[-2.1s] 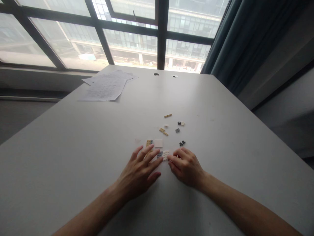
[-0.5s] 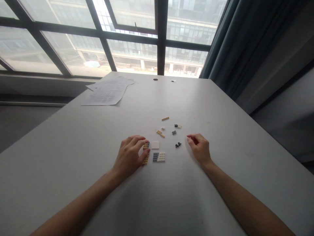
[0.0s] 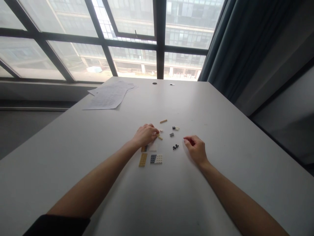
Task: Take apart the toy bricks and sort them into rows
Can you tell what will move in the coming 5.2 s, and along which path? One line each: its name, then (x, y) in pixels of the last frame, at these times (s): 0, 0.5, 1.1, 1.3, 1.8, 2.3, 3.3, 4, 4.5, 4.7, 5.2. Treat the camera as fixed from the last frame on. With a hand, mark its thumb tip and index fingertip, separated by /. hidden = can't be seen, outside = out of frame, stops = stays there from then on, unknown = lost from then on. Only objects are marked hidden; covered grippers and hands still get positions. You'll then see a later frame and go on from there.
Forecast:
small tan rectangular plate: (158, 134) (156, 134) (162, 151) (161, 153) (167, 158) stops
short narrow tan plate: (160, 138) (160, 138) (160, 138) (160, 138) (160, 138) (160, 138) (160, 138) (160, 138) (160, 138) (160, 139) (170, 156)
left hand: (158, 135)/(159, 134) (155, 134)/(156, 134) (160, 152)/(158, 152) (160, 156)/(159, 157) (156, 164)/(157, 163) (157, 171)/(161, 169) (160, 174)/(165, 166) (164, 181)/(169, 164) stops
right hand: (186, 140)/(184, 139) (185, 139)/(183, 139) (166, 158)/(164, 151) (165, 158)/(162, 153) (168, 157)/(166, 157) (168, 157)/(166, 157) (170, 158)/(167, 153) (167, 142)/(165, 137) (161, 137)/(161, 139) (162, 138)/(161, 139) (174, 158)/(170, 158)

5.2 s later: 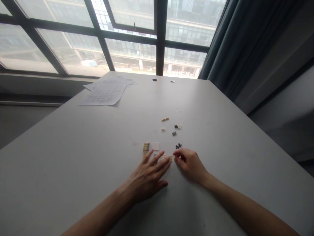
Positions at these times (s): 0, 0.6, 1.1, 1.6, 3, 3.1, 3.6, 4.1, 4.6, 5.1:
black square brick: (176, 127) (176, 127) (176, 127) (176, 127) (179, 126) (179, 126) (181, 153) (180, 157) stops
left hand: (168, 182)/(173, 164) (169, 183)/(173, 163) (168, 184)/(172, 163) (169, 183)/(173, 163) (166, 177)/(170, 166) (166, 177)/(170, 167) (166, 176)/(170, 167) (165, 176)/(170, 167) (165, 175)/(170, 167) (169, 137)/(170, 131)
right hand: (177, 158)/(173, 157) (176, 159)/(173, 154) (174, 161)/(171, 156) (174, 161)/(171, 157) (176, 126)/(175, 126) (176, 125)/(175, 125) (181, 156)/(180, 153) (179, 160)/(178, 157) (181, 158)/(180, 154) (185, 152)/(182, 150)

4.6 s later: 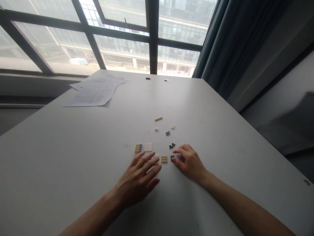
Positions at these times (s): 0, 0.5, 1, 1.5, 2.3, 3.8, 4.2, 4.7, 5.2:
gray square brick: (167, 133) (167, 133) (168, 133) (165, 136) (161, 142) (158, 147) stops
left hand: (157, 177)/(162, 168) (162, 137)/(162, 131) (168, 133)/(165, 133) (166, 137)/(162, 137) (161, 142)/(160, 142) (155, 141)/(157, 143) (156, 148)/(158, 147) stops
right hand: (174, 158)/(173, 154) (178, 152)/(175, 150) (176, 151)/(175, 150) (177, 150)/(176, 148) (162, 142)/(164, 140) (162, 146)/(160, 144) (161, 149)/(159, 146) stops

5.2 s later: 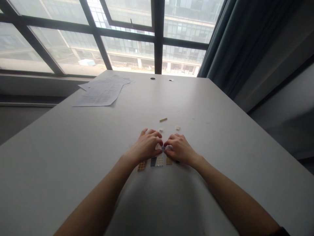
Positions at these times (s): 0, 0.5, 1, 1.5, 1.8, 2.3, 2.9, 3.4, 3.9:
small white brick: (161, 130) (161, 130) (161, 130) (161, 130) (161, 130) (161, 130) (164, 140) (173, 145) (181, 150)
left hand: (161, 150)/(162, 149) (161, 149)/(163, 146) (162, 150)/(163, 149) (161, 149)/(163, 142) (161, 141)/(160, 136) (162, 130)/(163, 131) (164, 141)/(162, 142) (163, 145)/(162, 146) (162, 167)/(165, 165)
right hand: (166, 150)/(164, 147) (166, 150)/(164, 146) (166, 150)/(164, 147) (166, 149)/(165, 146) (177, 133)/(176, 131) (185, 128)/(183, 127) (163, 144)/(162, 140) (161, 148)/(163, 144) (182, 150)/(182, 151)

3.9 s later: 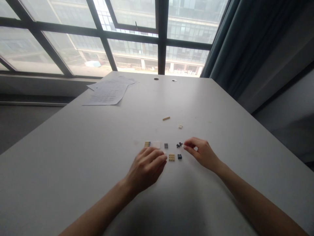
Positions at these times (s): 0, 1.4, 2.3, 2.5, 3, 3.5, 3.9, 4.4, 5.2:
small white brick: (184, 146) (181, 160) (186, 155) stops
small cream plate: (181, 127) (181, 127) (181, 127) (181, 127) (181, 127) (180, 126) (185, 128) (179, 147) (180, 149)
left hand: (165, 161)/(168, 160) (167, 174)/(171, 175) (166, 174)/(170, 175) (166, 174)/(170, 174) (177, 136)/(179, 131) (181, 126)/(178, 129) (184, 126)/(184, 130) (179, 149)/(180, 154) (180, 154)/(180, 156)
right hand: (184, 147)/(184, 147) (181, 162)/(183, 161) (186, 156)/(188, 156) (186, 156)/(187, 155) (191, 144)/(189, 144) (190, 143)/(189, 144) (192, 140)/(190, 138) (180, 151)/(180, 149) (181, 155)/(180, 147)

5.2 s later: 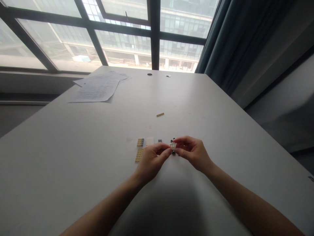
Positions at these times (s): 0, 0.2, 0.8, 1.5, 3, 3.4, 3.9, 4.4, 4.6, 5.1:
small cream plate: (173, 146) (174, 145) (180, 143) stops
long narrow tan plate: (160, 115) (160, 115) (160, 115) (160, 115) (159, 168) (154, 173) (129, 153) (129, 155) (128, 155) (121, 157)
large tan plate: (139, 155) (139, 155) (139, 155) (139, 155) (139, 155) (139, 155) (139, 155) (139, 155) (140, 157) (132, 159)
left hand: (173, 150)/(174, 152) (172, 150)/(173, 153) (159, 143)/(161, 146) (160, 122)/(159, 115) (154, 169)/(156, 167) (154, 171)/(154, 164) (131, 154)/(130, 154) (126, 163)/(132, 158) (125, 161)/(130, 158) (118, 160)/(120, 161)
right hand: (174, 151)/(173, 143) (176, 148)/(175, 142) (181, 142)/(179, 142) (181, 140)/(179, 141) (161, 167)/(161, 170) (157, 177)/(155, 184) (150, 198)/(145, 198) (150, 178)/(146, 174) (143, 176)/(137, 163) (129, 183)/(125, 168)

